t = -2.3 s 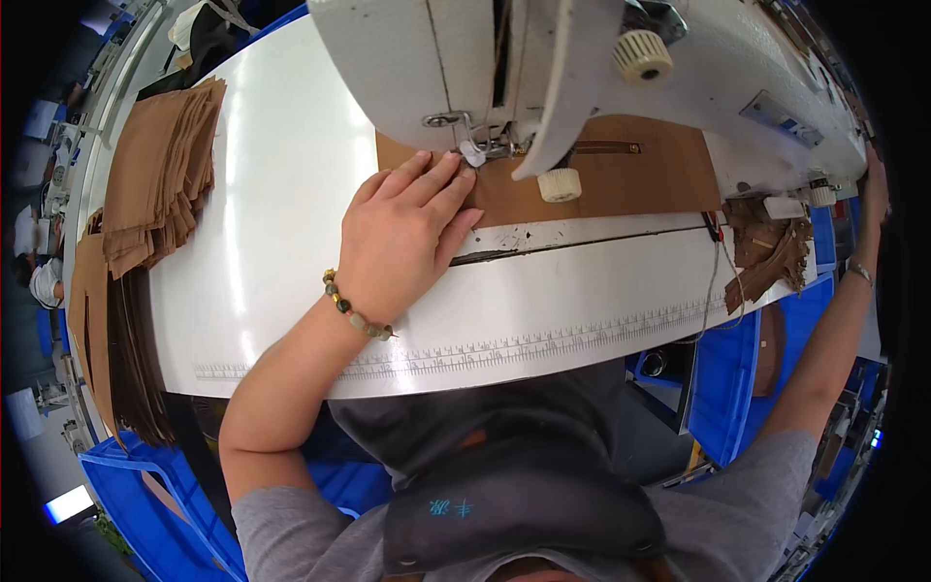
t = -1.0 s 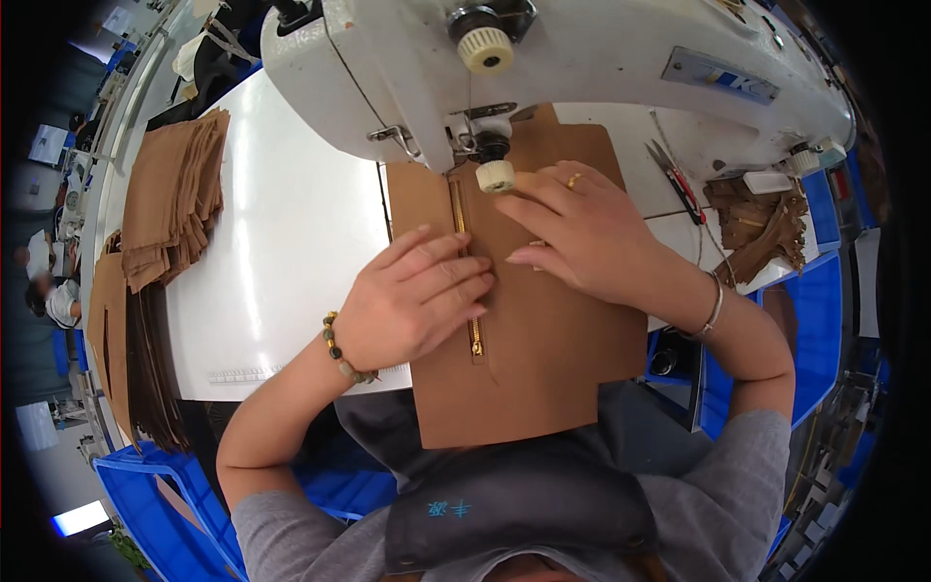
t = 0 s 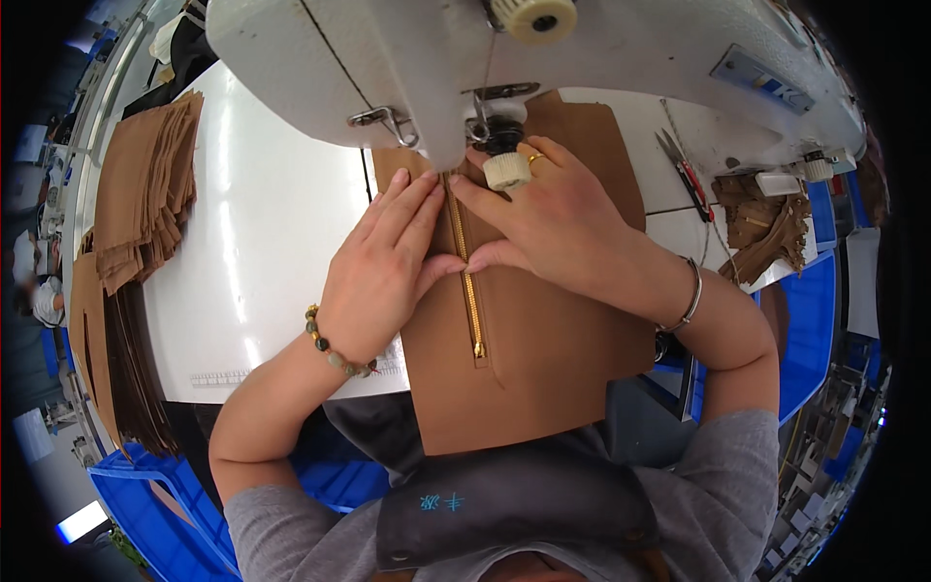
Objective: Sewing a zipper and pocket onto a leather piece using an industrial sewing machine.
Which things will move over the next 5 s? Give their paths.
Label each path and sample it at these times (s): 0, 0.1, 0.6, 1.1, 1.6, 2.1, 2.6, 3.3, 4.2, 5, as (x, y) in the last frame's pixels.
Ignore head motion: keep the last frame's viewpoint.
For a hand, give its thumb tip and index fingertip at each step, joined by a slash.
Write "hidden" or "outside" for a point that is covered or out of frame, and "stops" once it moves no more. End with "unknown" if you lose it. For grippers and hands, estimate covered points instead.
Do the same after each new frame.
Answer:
brown leather panel with gold zipper: (521, 284) (520, 284) (517, 282) (513, 281) (517, 277) (520, 261) (510, 264) (551, 246) (555, 231) (558, 227)
left hand: (454, 263)/(433, 188) (453, 264)/(437, 187) (454, 261)/(439, 186) (457, 268)/(442, 187) (458, 265)/(445, 182) (432, 275)/(422, 212) (440, 360)/(451, 341) (481, 368)/(482, 330) (490, 367)/(488, 330) (494, 368)/(495, 330)
right hand: (475, 258)/(474, 194) (477, 258)/(475, 194) (481, 260)/(473, 187) (485, 255)/(482, 182) (485, 255)/(472, 165) (504, 399)/(480, 360) (542, 400)/(498, 365) (688, 254)/(653, 230) (647, 223)/(631, 199) (627, 239)/(624, 205)

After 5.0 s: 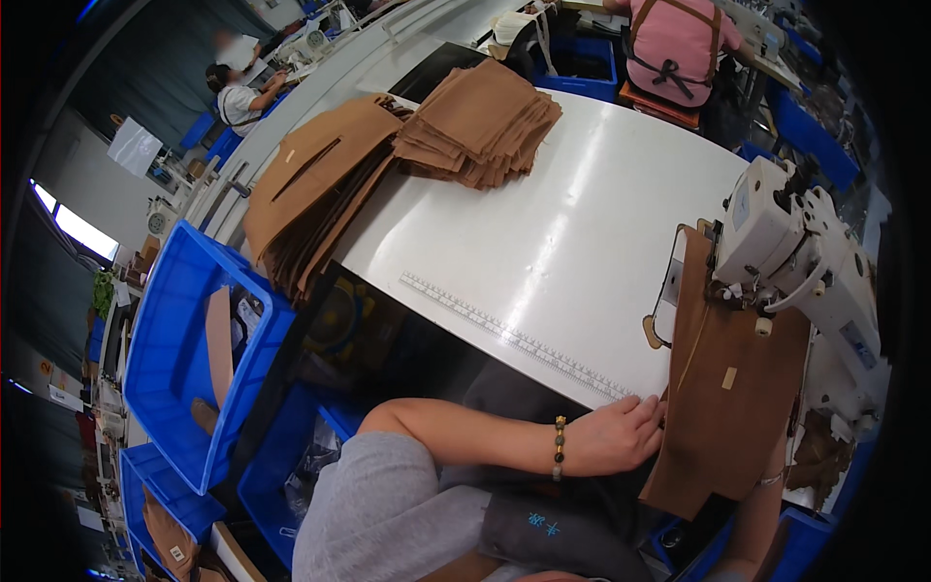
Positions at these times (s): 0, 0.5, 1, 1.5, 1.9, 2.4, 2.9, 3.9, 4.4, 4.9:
brown leather panel with gold zipper: (722, 383) (721, 382) (718, 384) (714, 390) (695, 389) (698, 382) (696, 380) (700, 374) (711, 346) (715, 341)
left hand: (635, 443)/(657, 417) (635, 443)/(656, 417) (633, 445)/(655, 418) (624, 451)/(648, 424) (597, 462)/(634, 441) (605, 385)/(626, 372) (636, 420)/(665, 359) (645, 414)/(681, 351) (667, 370)/(694, 309) (664, 370)/(686, 314)
right hand: (743, 420)/(753, 399) (709, 453)/(723, 431) (704, 462)/(718, 442) (706, 471)/(721, 454) (671, 453)/(683, 432) (631, 458)/(654, 421) (656, 423)/(687, 375) (662, 421)/(693, 361) (678, 377)/(704, 328) (682, 377)/(702, 340)

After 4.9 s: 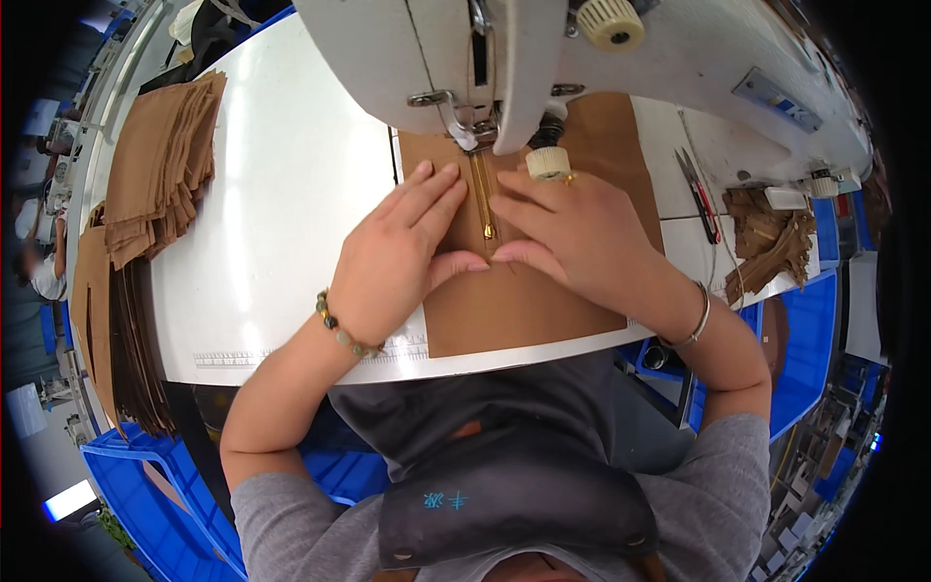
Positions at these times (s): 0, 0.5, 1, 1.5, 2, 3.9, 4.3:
brown leather panel with gold zipper: (524, 192) (526, 192) (524, 162) (515, 148) (514, 147) (517, 141) (535, 168)
left hand: (477, 268)/(460, 187) (479, 312)/(474, 239) (476, 261)/(467, 190) (478, 244)/(464, 174) (481, 264)/(470, 192) (483, 235)/(465, 162) (466, 227)/(458, 165)
right hand: (506, 263)/(503, 204) (513, 298)/(508, 251) (506, 253)/(504, 209) (500, 234)/(491, 181) (498, 236)/(492, 186) (497, 216)/(493, 172) (547, 231)/(557, 186)

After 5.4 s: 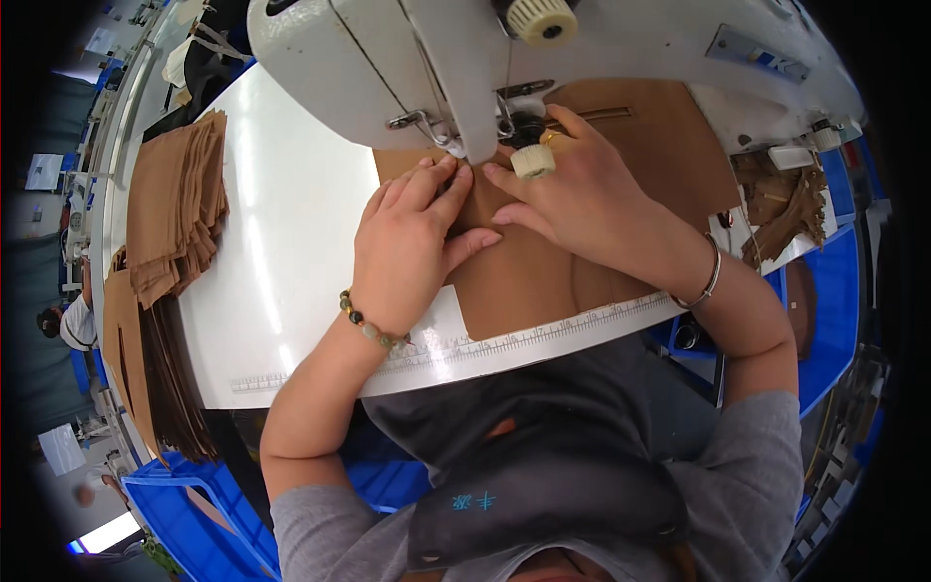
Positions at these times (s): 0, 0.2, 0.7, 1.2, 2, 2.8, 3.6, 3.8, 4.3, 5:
brown leather panel with gold zipper: (567, 196) (567, 197) (562, 190) (560, 185) (567, 176) (559, 182) (545, 302) (550, 301) (554, 303) (544, 308)
red-handled thread snips: (724, 220) (724, 220) (724, 220) (724, 220) (724, 220) (741, 210) (609, 201) (501, 228) (495, 190) (734, 192)
left hand: (489, 240)/(464, 173) (485, 239)/(463, 170) (490, 242)/(464, 174) (493, 235)/(466, 167) (478, 219)/(473, 167) (456, 279)/(487, 234) (471, 383)/(490, 364) (478, 382)/(497, 363) (483, 382)/(502, 363) (455, 372)/(460, 365)
right hand: (506, 219)/(495, 169) (503, 216)/(503, 174) (545, 95)/(542, 84) (541, 299)/(562, 281) (321, 286)/(363, 104) (737, 211)/(738, 194) (623, 211)/(615, 187) (530, 237)/(510, 219) (523, 199)/(506, 181) (556, 265)/(582, 227)

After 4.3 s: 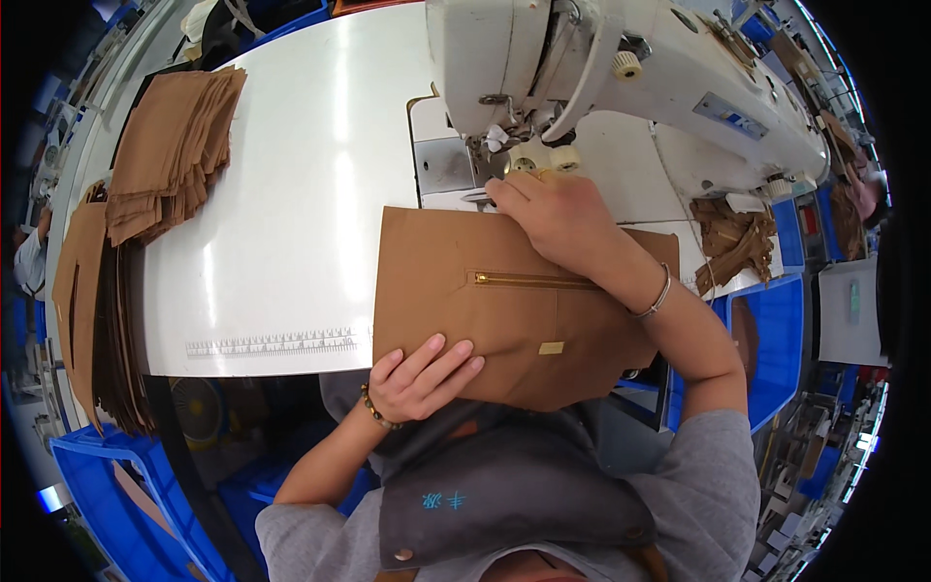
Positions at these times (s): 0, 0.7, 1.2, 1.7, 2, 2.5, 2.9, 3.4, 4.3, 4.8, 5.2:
brown leather panel with gold zipper: (524, 308) (518, 311) (801, 335) (749, 332) stops
red-handled thread snips: (492, 196) (692, 228) stops
brown zipper strip with gold teeth: hidden hidden hidden hidden hidden (764, 228) (781, 250) (613, 293) (440, 204) (516, 326) (547, 268)
brown rectangular pocket fabric: hidden hidden hidden hidden hidden (157, 135) (166, 131) (177, 120) (405, 287) (521, 306) (547, 273)
left hand: (455, 373)/(477, 355) (425, 363)/(438, 352) (395, 343)/(394, 321) (398, 346)/(398, 324) (405, 354)/(413, 329) (379, 353)/(363, 305) (169, 159)/(163, 146) (144, 142)/(149, 125) (356, 321)/(346, 285) (442, 348)/(452, 312) (464, 235)/(443, 170)
right hand: (516, 208)/(505, 189) (539, 265)/(564, 238) (805, 389)/(799, 383) (755, 267)/(754, 250) (758, 248)/(758, 239) (769, 224)/(765, 210) (781, 231)/(787, 227) (622, 262)/(622, 249) (502, 203)/(487, 182) (537, 308)/(517, 287) (563, 238)/(528, 234)

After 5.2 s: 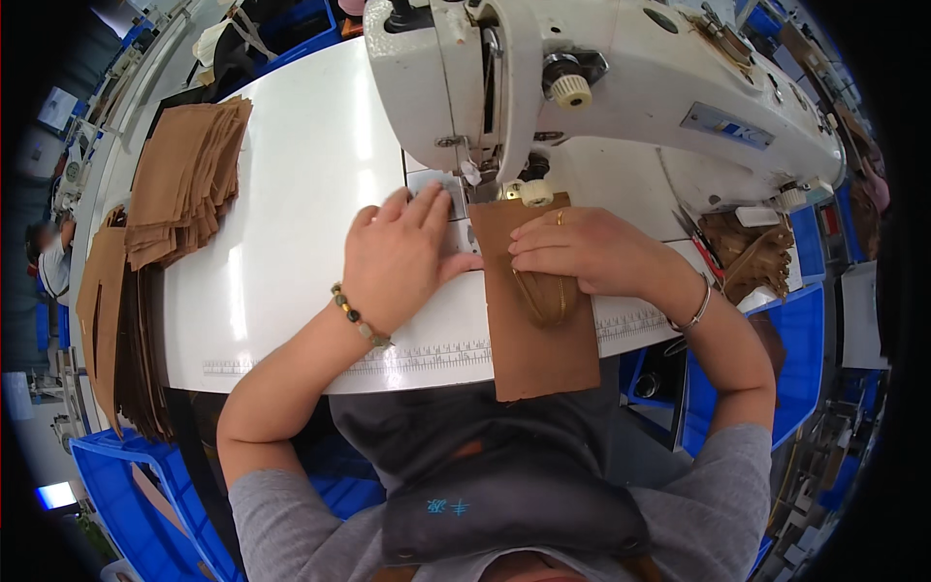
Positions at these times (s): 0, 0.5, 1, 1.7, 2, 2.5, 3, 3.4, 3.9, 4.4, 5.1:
brown zipper strip with gold teeth: (544, 294) (525, 294) (532, 298) (483, 310) (507, 297) (486, 300) (483, 298) (484, 291) (485, 275) (491, 272) (492, 279)
brown rectangular pocket fabric: (538, 303) (530, 292) (524, 280) (529, 283) (536, 275) (520, 278) (514, 281) (513, 279) (520, 269) (522, 273) (514, 271)
left hand: (462, 262)/(439, 198) (481, 273)/(465, 222) (458, 278)/(475, 245) (472, 275)/(479, 207) (476, 275)/(484, 209) (461, 264)/(472, 228) (464, 268)/(474, 212) (461, 254)/(469, 199) (471, 403)/(481, 376) (478, 362)/(482, 313) (488, 309)/(472, 214)
right hand: (563, 263)/(524, 261) (520, 267)/(497, 250) (513, 269)/(501, 253) (509, 274)/(492, 259) (535, 258)/(531, 247) (517, 257)/(494, 238) (502, 247)/(493, 229) (506, 235)/(492, 214) (509, 346)/(503, 335) (523, 403)/(505, 378) (514, 283)/(523, 277)

